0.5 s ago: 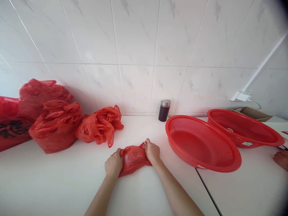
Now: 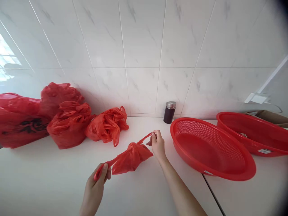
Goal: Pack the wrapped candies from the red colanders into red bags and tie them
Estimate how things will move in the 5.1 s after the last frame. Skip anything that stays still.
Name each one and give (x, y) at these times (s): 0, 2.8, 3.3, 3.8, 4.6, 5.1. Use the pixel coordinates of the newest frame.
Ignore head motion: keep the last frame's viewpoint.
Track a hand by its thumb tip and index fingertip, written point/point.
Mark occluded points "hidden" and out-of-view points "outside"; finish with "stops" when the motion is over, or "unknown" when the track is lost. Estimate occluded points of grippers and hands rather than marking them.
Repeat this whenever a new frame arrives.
small red plastic bag: (132, 158) hidden (17, 164) (17, 164) (17, 164) hidden
small red plastic bag: hidden hidden hidden hidden (134, 154) (139, 161)
red plastic colander: (212, 148) hidden (233, 128) stops
red plastic colander: (254, 134) (239, 152) (199, 151) (195, 145) stops
bunch of wrapped candies: (243, 135) (222, 155) (201, 161) (200, 157) stops
loose bundle of red bags: (107, 125) (107, 125) (108, 124) (106, 135) (106, 129) (109, 128)
right hand: (154, 132)/(152, 135) outside (215, 180)/(220, 172) (140, 174)/(139, 176) (142, 152)/(138, 153) (150, 157)/(146, 153)

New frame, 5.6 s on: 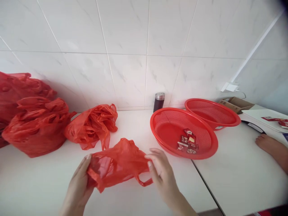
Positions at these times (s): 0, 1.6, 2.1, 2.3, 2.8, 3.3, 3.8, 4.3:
small red plastic bag: (121, 164) (150, 173) (192, 185) (197, 191) (182, 185) (178, 183) (175, 166) (175, 160)
red plastic colander: (183, 133) (183, 133) (183, 133) (186, 131) (188, 128) (188, 120) (190, 111) hidden
bunch of wrapped candies: (188, 142) (188, 142) (188, 142) (188, 142) (186, 138) (187, 130) (185, 128) hidden
right hand: (148, 164)/(143, 159) (189, 172)/(184, 163) (217, 144)/(210, 149) (211, 139)/(208, 145) (209, 144)/(214, 149) (213, 143)/(212, 144) (212, 144)/(215, 147) unknown

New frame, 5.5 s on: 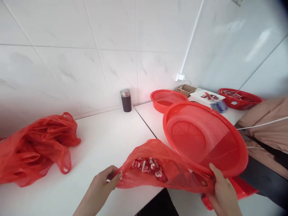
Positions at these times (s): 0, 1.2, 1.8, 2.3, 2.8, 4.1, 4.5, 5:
small red plastic bag: (155, 169) (107, 176) (77, 185) (84, 189) (69, 194) (92, 172) (99, 168) (89, 184)
red plastic colander: (203, 138) (143, 120) stops
bunch of wrapped candies: (148, 167) (109, 177) hidden hidden hidden hidden hidden hidden
left hand: (122, 173)/(120, 183) (66, 180)/(64, 158) (0, 146)/(18, 150) (83, 142)/(74, 156) (79, 150)/(79, 160) (67, 172)/(75, 169) (80, 169)/(85, 166) (57, 192)/(65, 201)
right hand: (208, 165)/(208, 164) (155, 146)/(153, 132) (124, 113)/(110, 105) (66, 137)/(6, 139) (81, 159)/(82, 155) (104, 154)/(103, 153) (112, 149)/(110, 150) (113, 143)/(110, 151)

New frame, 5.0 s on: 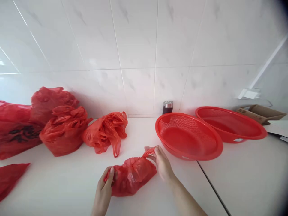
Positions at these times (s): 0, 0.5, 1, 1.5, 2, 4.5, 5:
small red plastic bag: (133, 175) (131, 181) (134, 181) (132, 182) (137, 184) hidden hidden
red plastic colander: (230, 124) (230, 124) (230, 124) (230, 124) (230, 124) (235, 122) outside
left hand: (114, 167)/(115, 177) (100, 183)/(99, 181) (128, 170)/(130, 167) (131, 168)/(131, 169) (136, 168)/(135, 171) (152, 154)/(151, 149) (178, 136)/(172, 134)
right hand: (155, 147)/(151, 154) (152, 141)/(154, 150) (146, 170)/(145, 161) (144, 168)/(144, 161) (145, 163)/(144, 166) (237, 138)/(241, 133) outside

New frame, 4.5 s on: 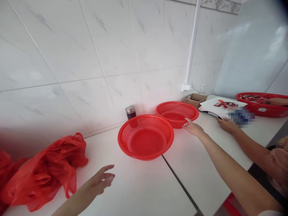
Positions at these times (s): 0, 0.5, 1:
red plastic colander: (177, 113) (216, 130) (209, 133)
left hand: (109, 176)/(112, 167) (136, 143)/(134, 141) (118, 157)/(118, 150)
right hand: (183, 125)/(185, 120) (218, 150)/(223, 148) (199, 147)/(203, 136)

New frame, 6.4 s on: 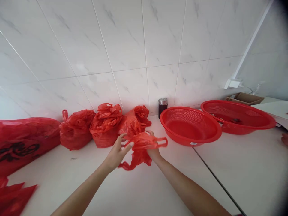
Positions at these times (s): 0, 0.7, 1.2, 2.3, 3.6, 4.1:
small red plastic bag: (142, 149) (150, 163) (143, 188) (149, 181) (159, 186) hidden
left hand: (132, 145)/(129, 136) (134, 170)/(136, 168) (115, 183)/(112, 180) (132, 184)/(135, 182) (133, 198)/(133, 178) unknown
right hand: (142, 138)/(143, 131) (177, 156)/(173, 153) (173, 185)/(175, 184) (155, 179)/(147, 174) (205, 144)/(198, 137) (231, 123)/(241, 123)

